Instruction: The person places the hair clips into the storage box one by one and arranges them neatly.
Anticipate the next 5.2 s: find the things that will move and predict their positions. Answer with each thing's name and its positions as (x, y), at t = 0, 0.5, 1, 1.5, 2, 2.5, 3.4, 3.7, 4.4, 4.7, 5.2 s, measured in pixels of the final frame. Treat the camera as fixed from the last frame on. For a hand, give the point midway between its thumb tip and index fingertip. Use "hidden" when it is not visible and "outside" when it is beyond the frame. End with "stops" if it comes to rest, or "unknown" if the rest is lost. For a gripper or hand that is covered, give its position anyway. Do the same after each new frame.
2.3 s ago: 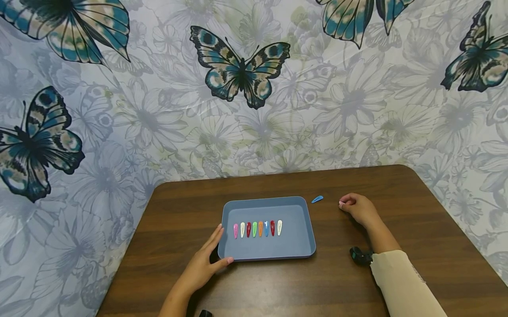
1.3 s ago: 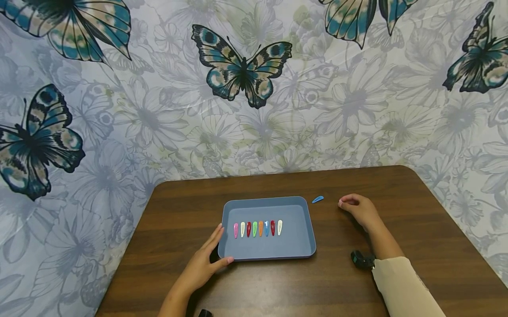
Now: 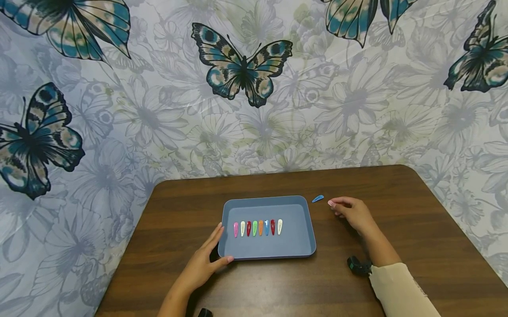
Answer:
light pink hair clip: (333, 204) (327, 206) (323, 209) (321, 209) (316, 207) (312, 208) (301, 214) (299, 216) (293, 220) (291, 222) (288, 224)
right hand: (323, 202) (320, 203) (314, 205) (310, 205) (307, 204) (304, 207) (292, 214) (290, 216) (284, 221) (282, 222) (279, 225)

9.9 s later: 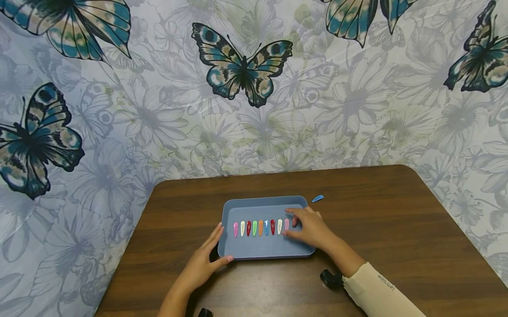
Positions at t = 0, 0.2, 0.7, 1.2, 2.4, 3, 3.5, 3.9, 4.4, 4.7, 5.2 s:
right hand: (277, 222) (278, 221) (282, 216) (288, 210) (304, 200) (310, 199) stops

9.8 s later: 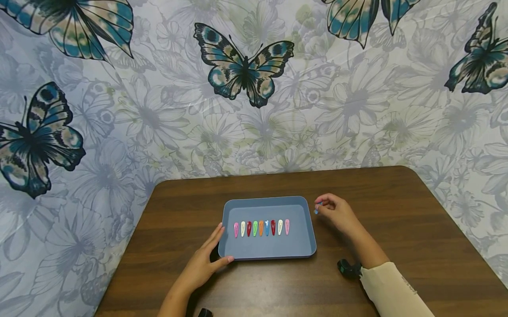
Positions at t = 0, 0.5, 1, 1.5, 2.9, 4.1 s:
blue hair clip: (317, 209) (315, 209) (313, 206) (310, 204) (302, 217) (296, 223)
right hand: (309, 205) (306, 204) (304, 202) (303, 205) (293, 217) (288, 223)

